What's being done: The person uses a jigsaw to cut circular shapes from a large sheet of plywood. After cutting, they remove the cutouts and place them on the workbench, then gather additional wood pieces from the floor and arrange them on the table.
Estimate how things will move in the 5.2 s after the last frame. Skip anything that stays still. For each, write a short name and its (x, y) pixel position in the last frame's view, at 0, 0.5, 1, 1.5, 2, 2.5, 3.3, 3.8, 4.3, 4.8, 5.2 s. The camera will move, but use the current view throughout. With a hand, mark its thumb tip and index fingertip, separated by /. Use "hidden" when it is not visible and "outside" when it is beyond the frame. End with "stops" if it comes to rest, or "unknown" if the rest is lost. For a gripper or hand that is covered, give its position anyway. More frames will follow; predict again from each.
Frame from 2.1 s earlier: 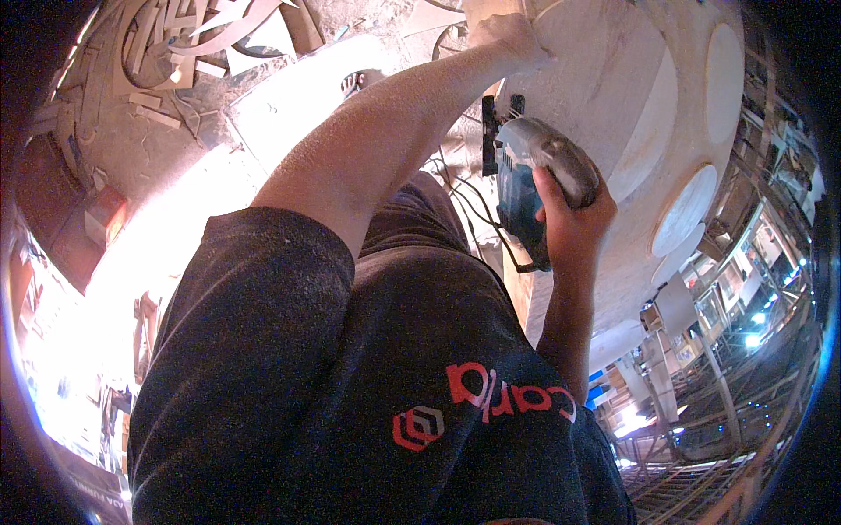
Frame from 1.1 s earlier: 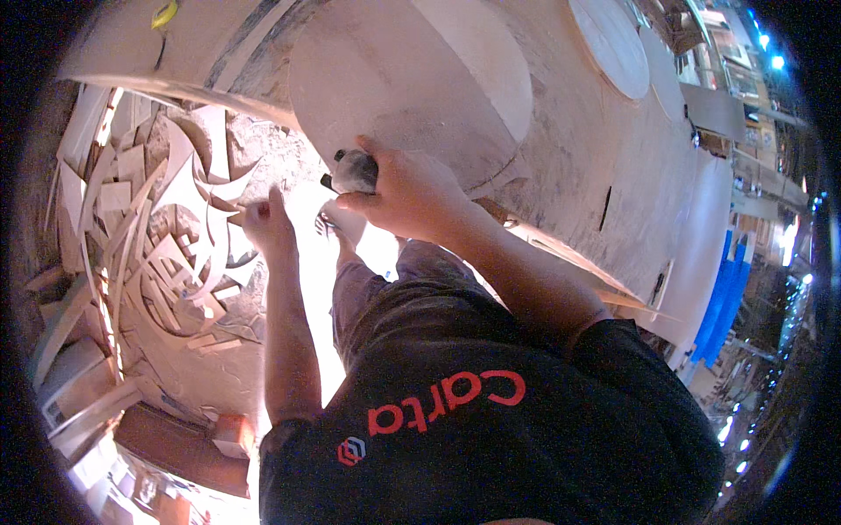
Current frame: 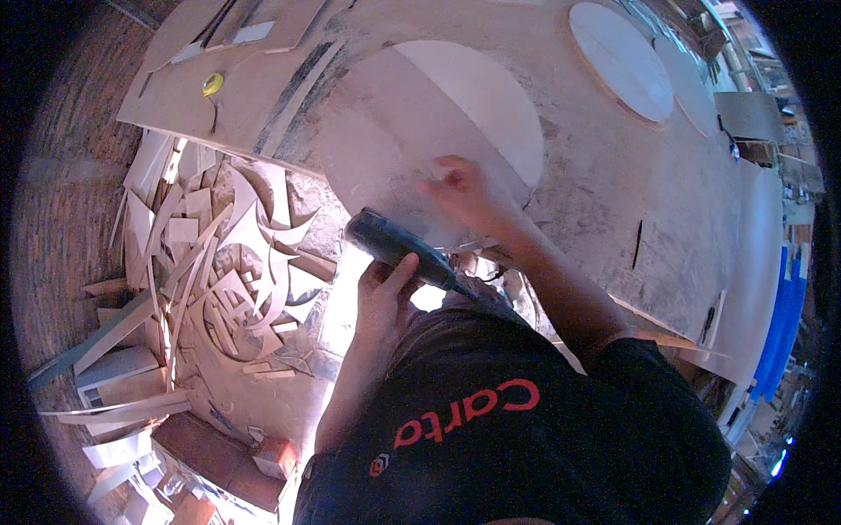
teal corded jigsaw: (398, 247) (398, 247) (375, 247) (400, 236) (389, 229) (402, 236) (433, 233) (427, 233) stops
two-tone plywood disc: (431, 142) (433, 143) (406, 137) (396, 128) (396, 128) (396, 128) (407, 131) (415, 125) stops
left hand: (413, 257)/(413, 248) (401, 258)/(404, 247) (373, 255)/(372, 245) (402, 234)/(405, 233) (423, 223)/(428, 225) (323, 201)/(325, 223) (367, 162)/(369, 175) (369, 141)/(361, 150) stops
right hand: (424, 192)/(443, 170) (522, 163)/(541, 160) (505, 145)/(498, 145) (457, 153)/(455, 135) (424, 241)/(396, 206) (433, 249)/(398, 205) (446, 245)/(427, 200) (427, 241)/(417, 203) (430, 236)/(423, 200) stops

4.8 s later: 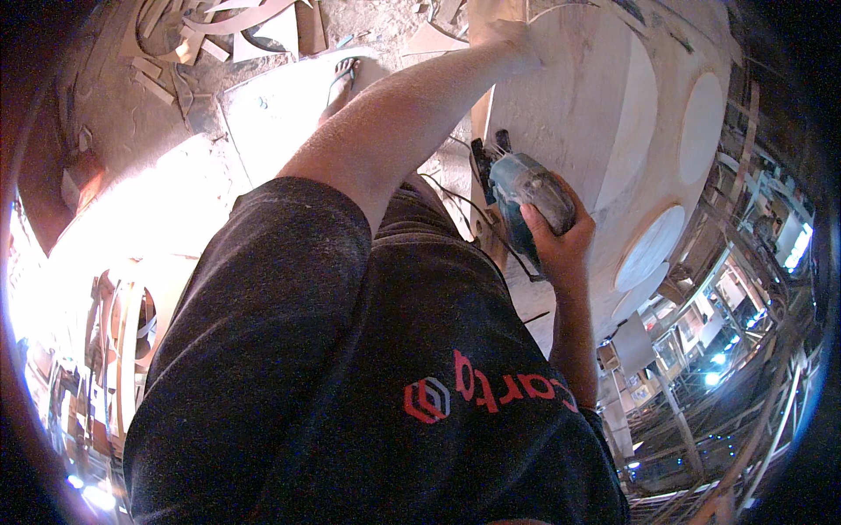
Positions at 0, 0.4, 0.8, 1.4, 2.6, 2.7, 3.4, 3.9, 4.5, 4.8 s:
teal corded jigsaw: (526, 201) (524, 200) (525, 198) (525, 195) (522, 184) (523, 182) (522, 174) (523, 169) stops
left hand: (541, 69)/(520, 47) (543, 68)/(517, 46) (542, 72)/(517, 48) (545, 72)/(517, 49) (545, 77)/(518, 52) (547, 77)/(518, 53) (547, 78)/(522, 56) stops
right hand: (527, 206)/(548, 177) (526, 203)/(547, 178) (528, 199)/(544, 176) (528, 194)/(544, 174) (530, 183)/(549, 168) (529, 182)/(549, 166) (529, 178)/(549, 162) (530, 177)/(551, 163) stops

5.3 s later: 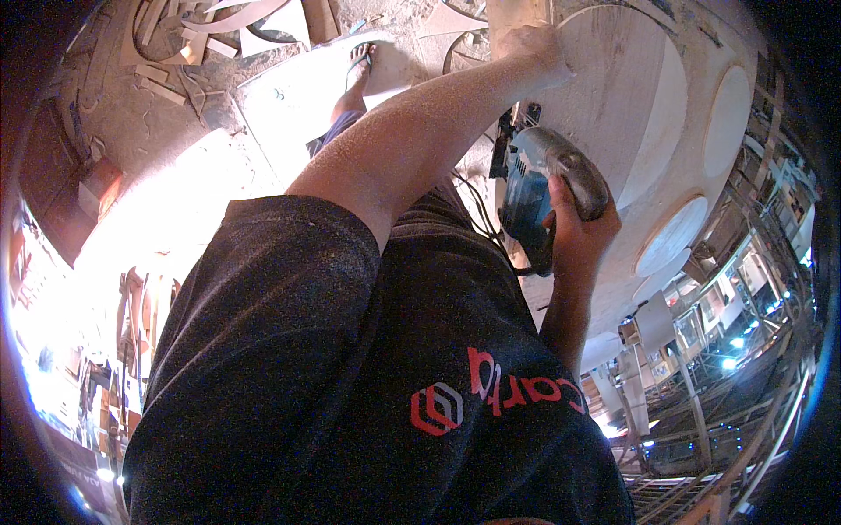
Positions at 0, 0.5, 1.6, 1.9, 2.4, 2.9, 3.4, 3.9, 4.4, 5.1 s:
teal corded jigsaw: (545, 185) (546, 180) (585, 268) (596, 294) (577, 267) stops
two-tone plywood disc: (603, 110) (604, 110) (592, 111) (590, 113) (590, 113) (590, 113) (590, 113) (605, 111) (670, 200) (665, 221)
thin curved plywood offcut strip: hidden hidden (521, 181) (533, 199) (569, 242) (594, 284) outside hidden hidden hidden
left hand: (572, 79)/(542, 52) (572, 78)/(542, 55) (560, 67)/(518, 32) (478, 102)/(457, 98) (491, 144)/(488, 146) (484, 147)/(486, 148) (204, 40)/(219, 32) (228, 24)/(235, 36) (277, 43)/(268, 48) (344, 52)/(330, 46)
right hand: (554, 181)/(571, 167) (554, 175)/(570, 160) (606, 291)/(620, 255) (614, 327)/(612, 306) (578, 295)/(582, 279) (563, 275)/(555, 272) (524, 176)/(500, 162) (546, 193)/(544, 176) (618, 236)/(618, 233) (597, 173)/(594, 163)

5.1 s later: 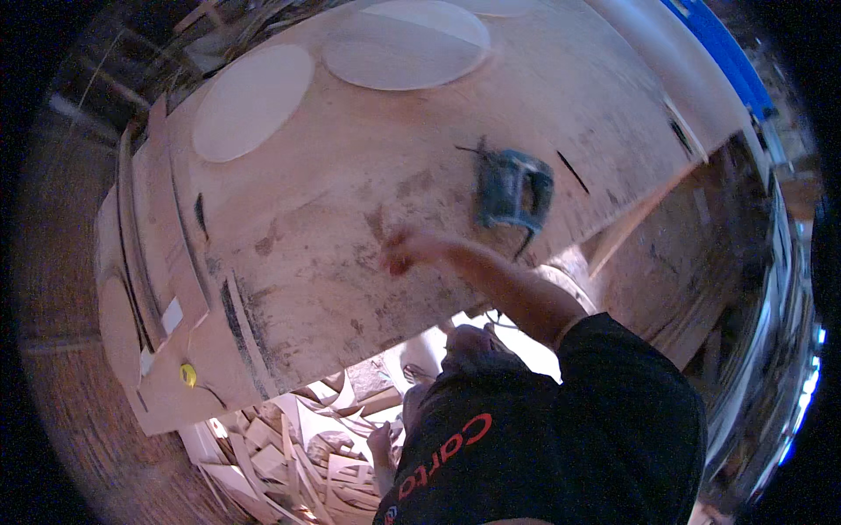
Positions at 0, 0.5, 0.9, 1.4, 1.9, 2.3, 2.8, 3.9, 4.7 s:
left hand: (389, 422)/(388, 426) (366, 418)/(368, 424) (410, 396)/(405, 402) (484, 348)/(473, 347) (511, 348)/(508, 335) (549, 386)/(547, 382) (570, 450)/(570, 444) (583, 524)/(583, 521) outside
right hand: (389, 256)/(386, 252) (495, 400)/(489, 387) outside (710, 435)/(711, 426) (455, 493)/(450, 497) (434, 494)/(428, 493) outside outside unknown

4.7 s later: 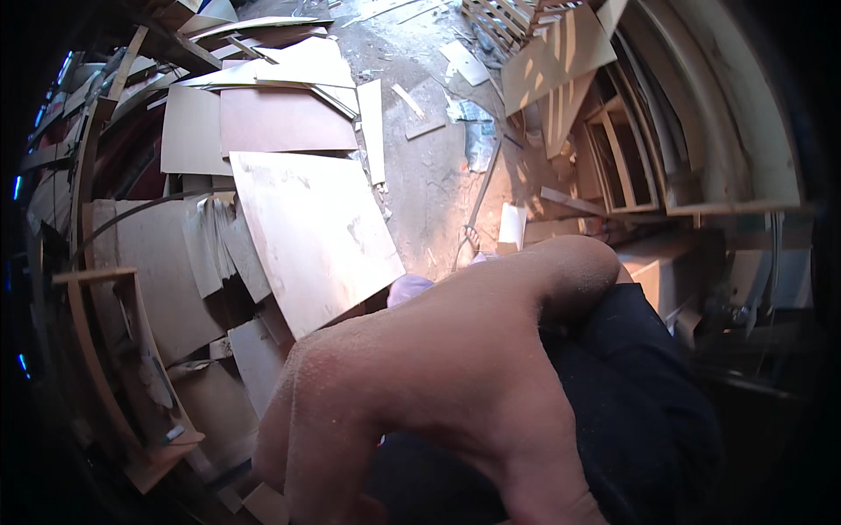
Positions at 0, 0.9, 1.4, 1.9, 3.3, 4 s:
long tapered reddish plywood piece: (263, 24) (263, 24) (263, 24) (263, 24) (251, 26) (242, 22)
left hand: (362, 308)/(362, 313) (299, 88)/(301, 94) (359, 75)/(361, 81) (326, 65)/(332, 73) outside outside
right hand: outside (528, 143)/(537, 149) outside outside (226, 27)/(213, 25) (201, 33)/(198, 28)

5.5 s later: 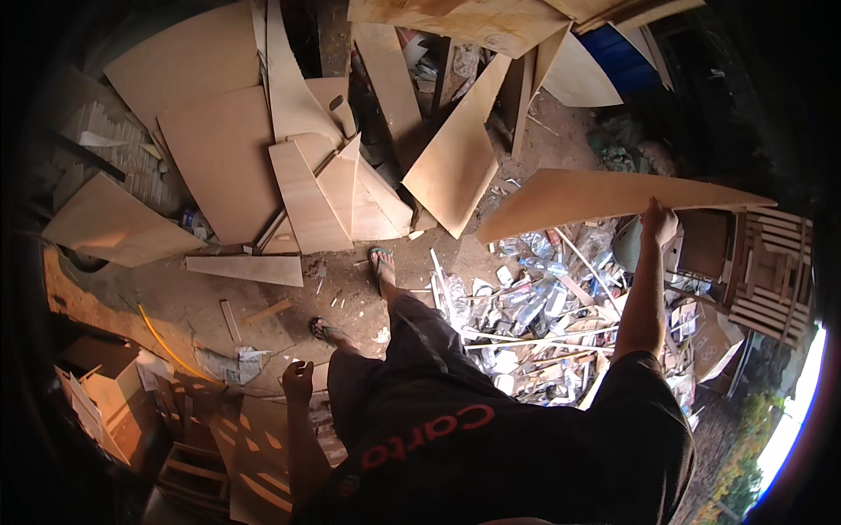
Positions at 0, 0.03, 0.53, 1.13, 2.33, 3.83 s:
long tapered reddish plywood piece: (611, 194) (618, 197) (653, 309) (596, 171) (137, 431) (77, 306)
left hand: (311, 361)/(305, 361) (308, 354)/(300, 352) (436, 331)/(407, 269) (353, 304)/(345, 297) (181, 459)/(173, 456) (256, 420)/(265, 419)
right hand: (652, 192)/(656, 195) (658, 203)/(664, 203) (645, 257)/(707, 255) (560, 289)/(637, 193) (265, 379)/(268, 351) (125, 251)/(136, 239)

